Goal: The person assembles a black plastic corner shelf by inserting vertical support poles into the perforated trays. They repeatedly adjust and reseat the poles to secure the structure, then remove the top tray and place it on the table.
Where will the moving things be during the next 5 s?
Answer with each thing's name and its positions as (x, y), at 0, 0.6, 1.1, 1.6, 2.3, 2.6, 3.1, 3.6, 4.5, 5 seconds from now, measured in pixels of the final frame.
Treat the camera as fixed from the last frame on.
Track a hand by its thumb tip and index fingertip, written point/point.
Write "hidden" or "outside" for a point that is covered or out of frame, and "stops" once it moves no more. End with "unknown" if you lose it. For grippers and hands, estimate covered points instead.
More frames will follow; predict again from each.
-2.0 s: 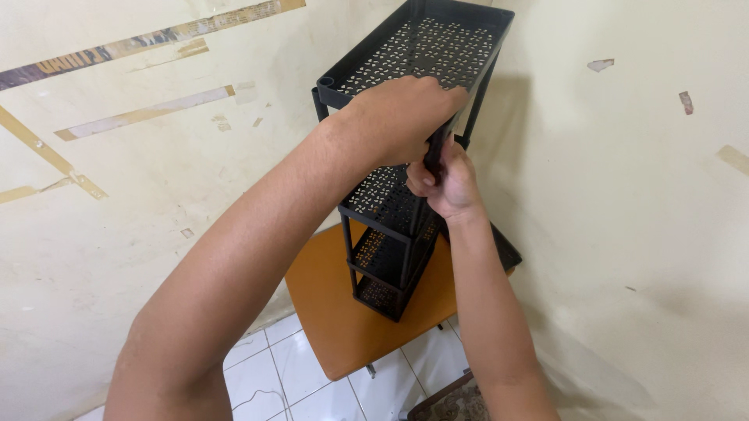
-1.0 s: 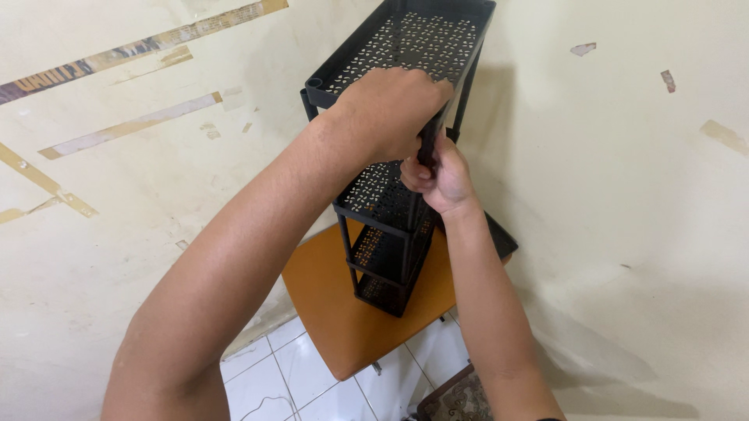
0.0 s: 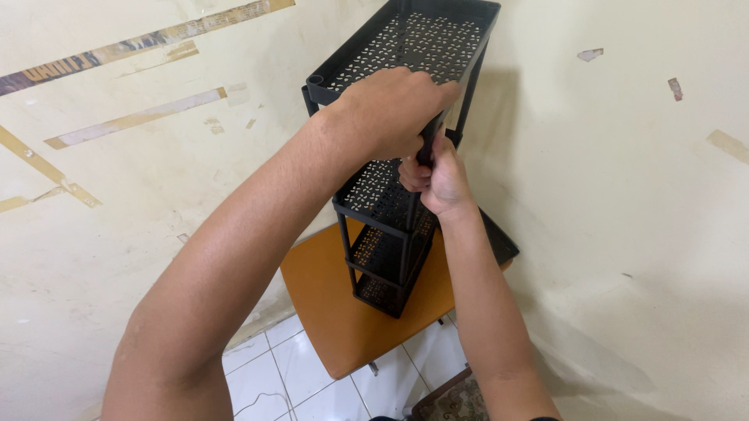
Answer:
black perforated plastic tray: (410, 54) (400, 55) (400, 55) (381, 52) stops
left hand: (408, 131)/(430, 104) (388, 144)/(400, 98) (360, 131)/(412, 137) (361, 120)/(420, 157) (362, 119)/(407, 171) (361, 118)/(403, 173) (361, 118)/(402, 172) (362, 119)/(408, 172) (383, 127)/(414, 141) (386, 124)/(412, 151)
right hand: (451, 128)/(418, 162) (443, 130)/(421, 128) (423, 126)/(393, 71) (418, 116)/(368, 93) (405, 116)/(373, 101) (402, 117)/(374, 101) (401, 116)/(374, 101) (399, 119)/(372, 99) (409, 115)/(366, 98) (423, 113)/(369, 98)

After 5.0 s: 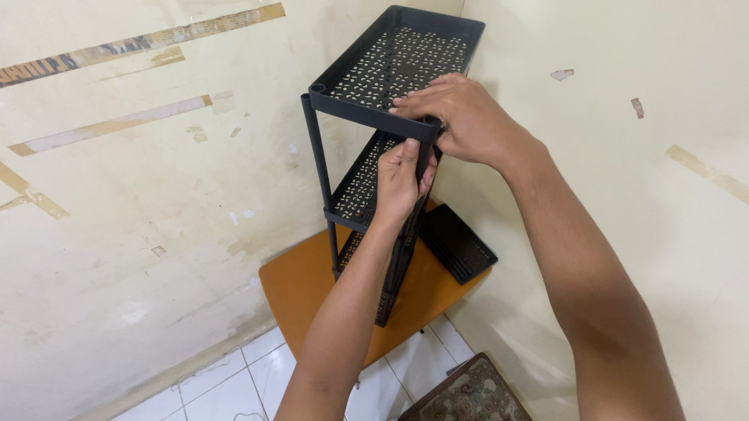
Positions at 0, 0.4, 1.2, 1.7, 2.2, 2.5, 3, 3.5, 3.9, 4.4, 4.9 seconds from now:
black perforated plastic tray: (400, 68) (411, 70) (417, 51) (406, 97) (366, 159) (385, 192) (457, 240) (504, 262) (511, 256) (496, 252) (479, 262)
left hand: (411, 137)/(432, 163) (413, 132)/(433, 166) (328, 123)/(369, 114) (300, 127)/(343, 109) (309, 235)/(318, 192) (332, 273)/(337, 225) (406, 299)/(412, 265) (454, 250)/(469, 240) (471, 247)/(480, 242) (459, 246)/(468, 246) (454, 263)/(450, 259)
right hand: (446, 128)/(397, 112) (429, 116)/(402, 108) (432, 128)/(411, 113) (424, 198)/(408, 190) (440, 241)/(440, 222) (423, 349)/(444, 280) (440, 354)/(458, 323) (509, 354)/(525, 328) (516, 331)/(524, 311) (508, 311)/(509, 300) (499, 303)/(498, 297)

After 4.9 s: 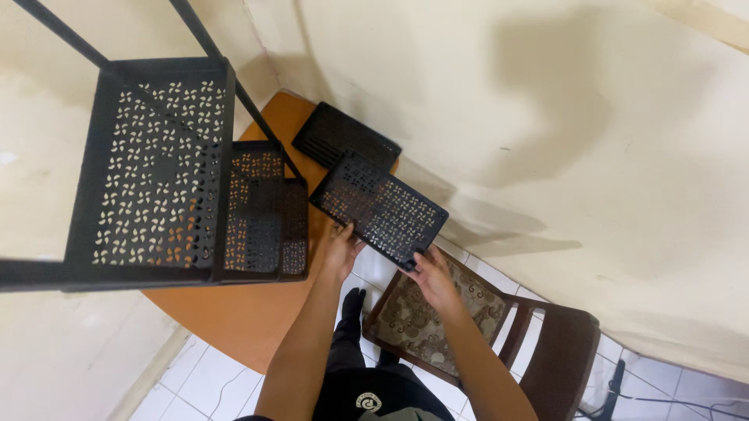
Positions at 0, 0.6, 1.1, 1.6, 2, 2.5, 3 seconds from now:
black perforated plastic tray: (379, 209) (371, 203) (369, 203) (364, 194) (359, 182) (361, 184) (362, 178)
left hand: (352, 220)/(350, 212) (363, 228)/(346, 213) (365, 228)/(350, 215) (364, 223)/(356, 213) (358, 219)/(352, 208) (359, 216)/(357, 209) (347, 203)/(346, 200)
right hand: (415, 252)/(416, 238) (405, 238)/(413, 227) (402, 242)/(413, 231) (398, 237)/(408, 224) (395, 229)/(404, 215) (394, 227)/(411, 214) (403, 228)/(405, 223)

